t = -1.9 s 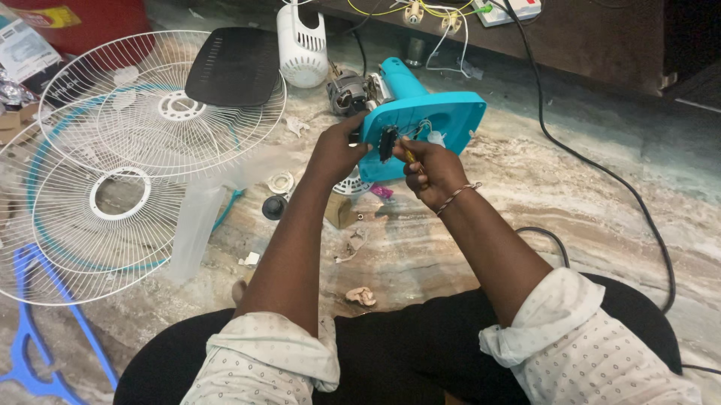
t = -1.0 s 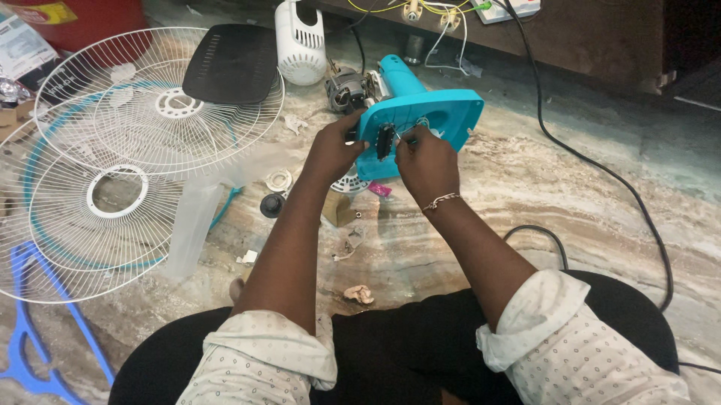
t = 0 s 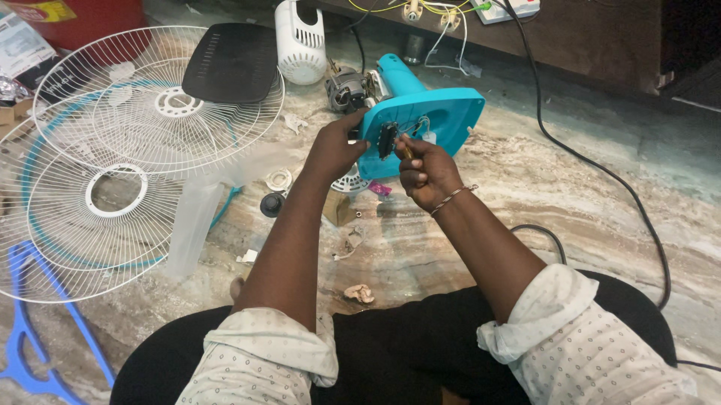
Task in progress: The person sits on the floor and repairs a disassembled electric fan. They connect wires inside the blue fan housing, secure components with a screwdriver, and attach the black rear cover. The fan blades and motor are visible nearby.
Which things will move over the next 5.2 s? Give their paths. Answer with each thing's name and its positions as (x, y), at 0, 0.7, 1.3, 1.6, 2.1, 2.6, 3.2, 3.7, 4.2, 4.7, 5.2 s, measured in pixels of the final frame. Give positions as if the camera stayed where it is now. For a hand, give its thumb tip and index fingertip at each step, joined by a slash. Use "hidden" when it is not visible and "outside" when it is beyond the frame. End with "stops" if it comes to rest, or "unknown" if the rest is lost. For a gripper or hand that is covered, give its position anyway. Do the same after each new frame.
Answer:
yellow-handled screwdriver: (409, 153) (399, 178) (397, 192) (401, 196) (409, 204) stops
left hand: (368, 146)/(367, 108) (359, 150)/(356, 117) (341, 185)/(346, 180) (343, 209)/(337, 208) (297, 210)/(292, 204) (276, 205)/(276, 200) (275, 204)/(275, 206) (281, 220)/(281, 213) (356, 177)/(344, 189) (362, 164)/(363, 171) (387, 168)/(387, 172)
right hand: (406, 135)/(404, 141) (401, 182)/(400, 179) (404, 199)/(401, 189) (387, 194)/(388, 186) (362, 228)/(360, 228) (369, 218)/(365, 213) (372, 215)/(366, 211) (371, 215)/(366, 211) (358, 192)/(358, 180) (367, 173)/(368, 162) (404, 146)/(406, 146)

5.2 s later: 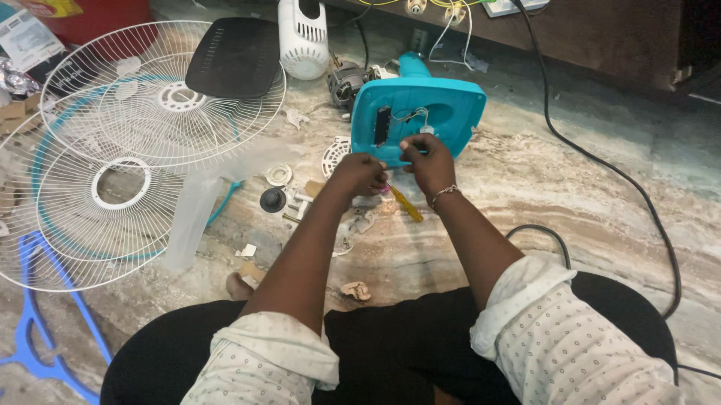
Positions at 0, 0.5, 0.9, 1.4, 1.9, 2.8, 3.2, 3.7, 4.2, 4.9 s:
blue fan base housing: (417, 120) (410, 120) (419, 105) (390, 93) (368, 86) (406, 92) (410, 93) (428, 94) (410, 88) (415, 89)
white cylindrical capacitor: (427, 132) (421, 135) (421, 133) (392, 121) (404, 103) (411, 127) (409, 130) (418, 129) (407, 128) (426, 122)
left hand: (384, 165)/(384, 169) (390, 156)/(392, 162) (379, 146)/(366, 144) (324, 102)/(346, 102) (322, 100)/(318, 102) (358, 109)/(375, 92) (410, 103)/(367, 85) (407, 106)/(389, 99) (370, 105)/(359, 121) (396, 113)/(357, 104)
right hand: (401, 143)/(404, 143) (414, 150)/(421, 145) (411, 146)/(418, 145) (384, 140)/(390, 135) (406, 114)/(409, 108) (421, 114)/(421, 109) (417, 124)/(416, 112) (431, 120)/(430, 108) (417, 115)/(417, 106) (443, 99)/(446, 98)

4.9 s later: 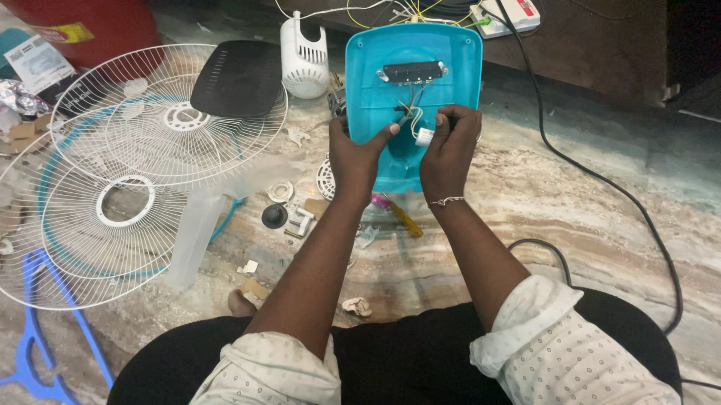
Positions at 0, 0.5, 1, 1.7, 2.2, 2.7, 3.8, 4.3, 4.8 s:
blue fan base housing: (413, 106) (427, 110) (430, 105) (430, 93) (432, 102) (431, 112) (413, 114) stops
white cylindrical capacitor: (425, 137) (417, 141) (419, 136) (405, 130) (412, 125) (414, 125) (396, 121) stops
left hand: (396, 129)/(357, 121) (361, 120)/(354, 128) (378, 141)/(362, 144) (405, 141)/(348, 134) (397, 138)/(400, 131) (424, 133)/(405, 140) (397, 127)/(382, 134) (396, 124)/(381, 133) (391, 122)/(378, 125)
right hand: (441, 116)/(443, 115) (432, 118)/(437, 118) (434, 115)/(437, 117) (413, 116)/(421, 116) (417, 110)/(428, 110) (424, 117)/(432, 119) (417, 134)/(416, 137) (409, 137)/(413, 138) (407, 135)/(412, 135)

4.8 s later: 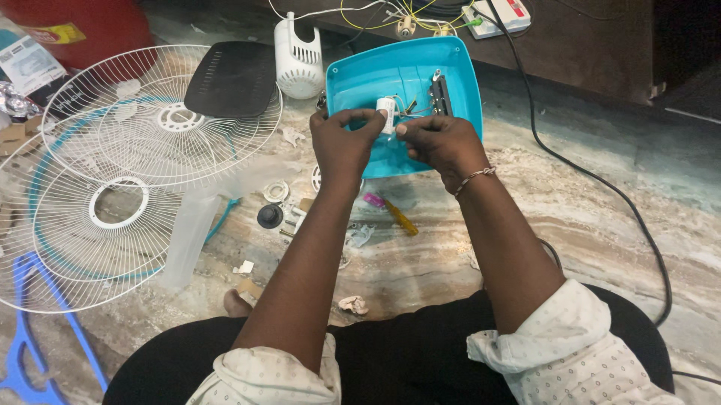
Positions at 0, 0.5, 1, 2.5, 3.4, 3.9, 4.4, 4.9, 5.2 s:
blue fan base housing: (403, 106) (399, 93) (392, 90) (406, 109) (405, 116) (408, 118) (404, 119) (406, 121) (400, 125)
white cylindrical capacitor: (385, 114) (403, 132) (410, 125) (397, 149) (411, 125) (420, 106) (419, 100) (410, 113) (407, 115)
left hand: (385, 116)/(372, 120) (338, 115)/(331, 94) (326, 104)/(321, 114) (381, 138)/(367, 127) (373, 136)/(366, 129) (377, 139)/(368, 129) (374, 137)/(366, 128) (376, 135)/(368, 128) (392, 138)/(367, 130)
right hand: (401, 129)/(406, 129) (419, 119)/(422, 114) (422, 116)/(423, 101) (416, 168)/(411, 156) (405, 146)/(403, 141) (412, 128)/(412, 124) (417, 116)/(414, 119) (409, 133)/(412, 135) (406, 132)/(409, 137)

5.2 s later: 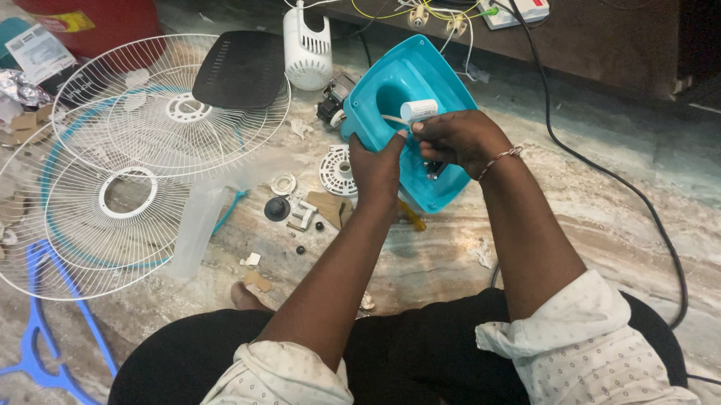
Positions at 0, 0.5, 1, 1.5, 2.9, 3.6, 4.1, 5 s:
blue fan base housing: (412, 120) (411, 121) (413, 118) (408, 117) (377, 105) (372, 110) (367, 108) (362, 112)
yellow-handled screwdriver: (411, 216) (411, 216) (411, 216) (411, 216) (411, 216) (411, 216) (397, 204) (378, 89)
white cylindrical capacitor: (419, 110) (417, 112) (413, 107) (392, 110) (357, 91) (353, 96) stops
left hand: (404, 133)/(378, 125) (407, 136)/(378, 124) (409, 133)/(379, 123) (400, 129)/(370, 118) (360, 114)/(350, 104) (354, 120)/(339, 107) (346, 119)/(336, 104) (349, 122)/(336, 107)
right hand: (418, 127)/(421, 133) (416, 130)/(420, 134) (413, 129)/(416, 132) (407, 127)/(407, 128) (386, 131)/(394, 151) (410, 235)/(428, 218) (408, 214)/(413, 201) (405, 69)/(409, 68)

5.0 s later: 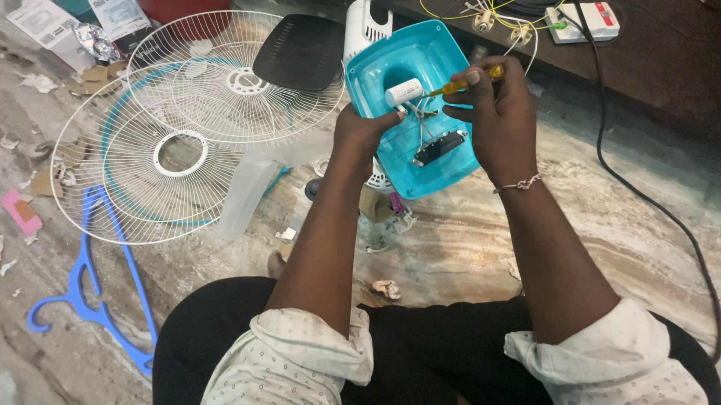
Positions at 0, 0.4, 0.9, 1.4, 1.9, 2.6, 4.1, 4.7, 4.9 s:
yellow-handled screwdriver: (460, 83) (442, 91) (436, 93) (427, 96) (429, 95) (428, 101) stops
white cylindrical capacitor: (403, 92) (405, 95) (405, 95) (406, 99) stops
right hand: (474, 69)/(475, 69) (442, 79)/(451, 78) (437, 78)/(449, 78) (420, 102)/(428, 74) (419, 102)/(421, 72) (411, 106)/(417, 73) (413, 110)/(421, 84) (417, 103)/(433, 84) (419, 109)/(424, 89)

